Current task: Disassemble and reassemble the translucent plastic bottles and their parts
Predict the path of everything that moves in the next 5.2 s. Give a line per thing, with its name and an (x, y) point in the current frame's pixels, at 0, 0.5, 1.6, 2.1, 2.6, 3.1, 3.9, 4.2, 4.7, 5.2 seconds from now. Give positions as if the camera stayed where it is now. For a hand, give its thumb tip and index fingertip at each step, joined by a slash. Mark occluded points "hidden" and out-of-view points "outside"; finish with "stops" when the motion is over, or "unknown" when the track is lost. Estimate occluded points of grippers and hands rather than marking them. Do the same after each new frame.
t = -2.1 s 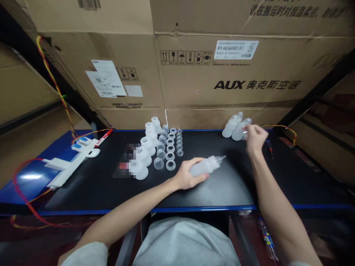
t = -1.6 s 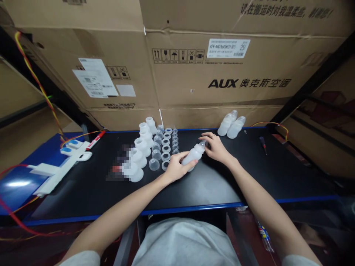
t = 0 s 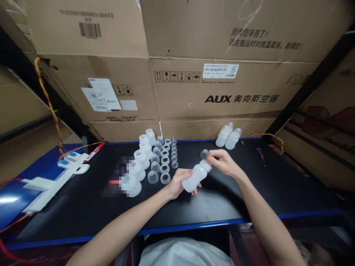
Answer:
translucent bottle body: (194, 178) (195, 177) (191, 176) (196, 181) (188, 187) (188, 182) (186, 181) (188, 179) (189, 178) (195, 181)
translucent screw ring: (205, 166) (208, 164) (202, 162) (202, 166) (194, 172) (192, 171) (190, 171) (191, 172) (195, 171) (203, 147)
clear bottle nipple: (210, 162) (209, 160) (204, 157) (204, 161) (199, 160) (204, 155) stops
clear dome cap: (204, 154) (204, 154) (204, 154) (204, 154) (204, 154) (204, 155) (219, 146) (216, 151) (216, 151) hidden
left hand: (193, 170)/(199, 180) (192, 165)/(205, 180) (189, 166)/(201, 177) (193, 174)/(201, 174) (191, 170)/(198, 174) (194, 177)/(196, 176) (198, 180)/(193, 177) (199, 181)/(194, 178) (200, 186)/(195, 180) (202, 187)/(202, 176)
right hand: (205, 157)/(211, 165) (208, 154)/(214, 164) (205, 160)/(202, 158) (203, 158)/(200, 163) (197, 156)/(197, 158) (197, 156)/(197, 154) (205, 153)/(202, 151) (196, 158)/(192, 159) (191, 176)/(192, 172) (201, 150)/(204, 147)

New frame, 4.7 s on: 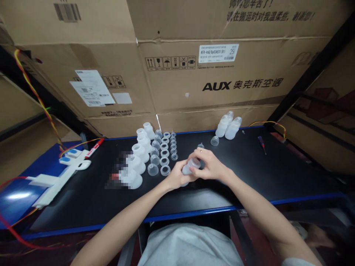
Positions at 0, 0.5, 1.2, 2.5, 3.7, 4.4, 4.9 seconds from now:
translucent bottle body: (188, 169) (194, 171) (189, 155) (181, 132) stops
translucent screw ring: (194, 163) (203, 138) (197, 137) hidden (189, 137) stops
clear bottle nipple: (200, 146) (200, 146) hidden (204, 146) (197, 138) stops
clear dome cap: (215, 141) hidden hidden hidden hidden hidden (205, 136)
left hand: (199, 177)/(195, 170) (201, 177)/(201, 166) (192, 158)/(188, 152) (192, 145)/(192, 141) (203, 163)/(199, 162) (205, 171)/(204, 171) (204, 172)/(204, 171)
right hand: (190, 167)/(191, 163) (200, 141)/(203, 139) (200, 139)/(198, 137) (202, 144)/(202, 144) (199, 137)/(199, 138) (199, 131)/(197, 129) (208, 138)/(207, 132)

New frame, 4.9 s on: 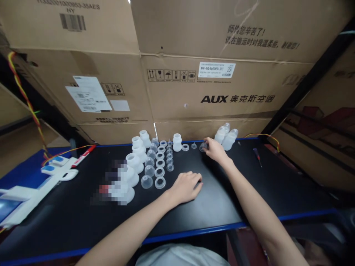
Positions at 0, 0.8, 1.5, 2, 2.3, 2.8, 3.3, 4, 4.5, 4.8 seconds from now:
translucent bottle body: (220, 137) (216, 140) (201, 153) (191, 168) (189, 167) (187, 170) (188, 176) stops
translucent screw ring: hidden (219, 133) (201, 147) (195, 158) (195, 157) (195, 155) (192, 160) stops
clear dome cap: (223, 129) (220, 130) (201, 144) (196, 151) (198, 151) (198, 149) (194, 154) (192, 155) stops
left hand: (201, 184)/(201, 183) (201, 184)/(200, 183) (201, 184)/(201, 182) (197, 172)/(186, 160) (197, 170)/(190, 156) (190, 163)/(192, 157) (191, 165)/(193, 166) (194, 166)/(193, 168) stops
right hand: (205, 148)/(204, 142) (215, 135)/(221, 129) (198, 150)/(203, 138) (192, 160)/(196, 147) (196, 152)/(198, 147) (202, 148)/(197, 143) (192, 159)/(192, 151) (191, 158)/(195, 150) (194, 156)/(191, 149) (193, 156)/(190, 149)

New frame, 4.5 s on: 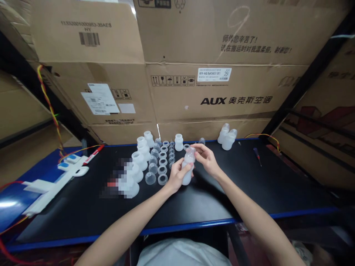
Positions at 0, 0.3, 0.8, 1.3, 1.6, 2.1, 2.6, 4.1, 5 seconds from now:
translucent bottle body: (187, 172) (187, 172) (188, 172) (190, 173) (188, 166) (192, 163) (183, 152) (179, 148) (179, 148)
translucent screw ring: (190, 158) (190, 158) (192, 156) (194, 154) (194, 151) (201, 146) (197, 149) (188, 149) (194, 156)
clear dome cap: (191, 152) (191, 152) (193, 150) (195, 150) (196, 147) (202, 142) (200, 146) (192, 148) (207, 145)
left hand: (193, 163)/(191, 165) (194, 164)/(192, 166) (195, 165)/(193, 166) (198, 168)/(196, 166) (195, 166)/(192, 163) (196, 167)/(193, 159) (185, 154)/(181, 143) (186, 154)/(190, 155) (194, 159)/(195, 165)
right hand: (193, 154)/(190, 147) (192, 153)/(190, 148) (196, 151)/(195, 142) (193, 152)/(195, 146) (196, 147)/(196, 143) (203, 141)/(203, 139) (199, 144)/(200, 141) (193, 147)/(192, 144) (198, 145)/(202, 156)

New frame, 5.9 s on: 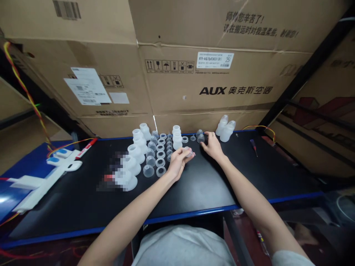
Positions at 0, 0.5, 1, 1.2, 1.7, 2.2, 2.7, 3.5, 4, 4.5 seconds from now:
clear dome cap: (201, 139) (209, 132) stops
clear bottle nipple: (192, 154) (189, 151) (192, 151) (196, 149) (195, 148) (191, 149) (201, 140) (200, 142) stops
left hand: (191, 149)/(189, 152) (188, 147)/(190, 152) (191, 147)/(193, 150) (195, 148)/(196, 152) (195, 149)/(193, 152) (190, 148)/(188, 151) (192, 148)/(190, 152) (194, 155)/(192, 159) (191, 153)/(188, 151) (196, 159)/(190, 153)
right hand: (202, 141)/(204, 134) (186, 151)/(193, 154) (192, 146)/(199, 155) (195, 144)/(203, 154) (195, 142)/(204, 152) (191, 147)/(197, 155) (202, 133)/(201, 142) (200, 144)/(201, 142) stops

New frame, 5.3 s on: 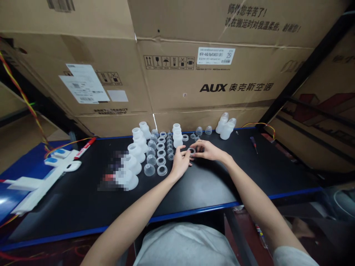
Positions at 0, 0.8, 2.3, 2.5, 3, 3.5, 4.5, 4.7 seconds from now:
translucent screw ring: (192, 151) (188, 143) stops
translucent baby bottle: (228, 129) (225, 127) (223, 129) (218, 134) (206, 143) (207, 141) (193, 148) (194, 146)
left hand: (192, 149)/(186, 147) (192, 152)/(182, 143) (188, 152)/(183, 146) (188, 157)/(188, 147) (194, 163)/(195, 148) (193, 155)/(192, 142) (187, 144)/(190, 158) (183, 139)/(190, 150)
right hand: (192, 155)/(189, 149) (217, 129)/(223, 119) (217, 128)/(223, 123) (211, 134)/(213, 132) (202, 147)/(204, 141) (201, 144)/(201, 138) (192, 145)/(190, 147) (197, 141)/(195, 142)

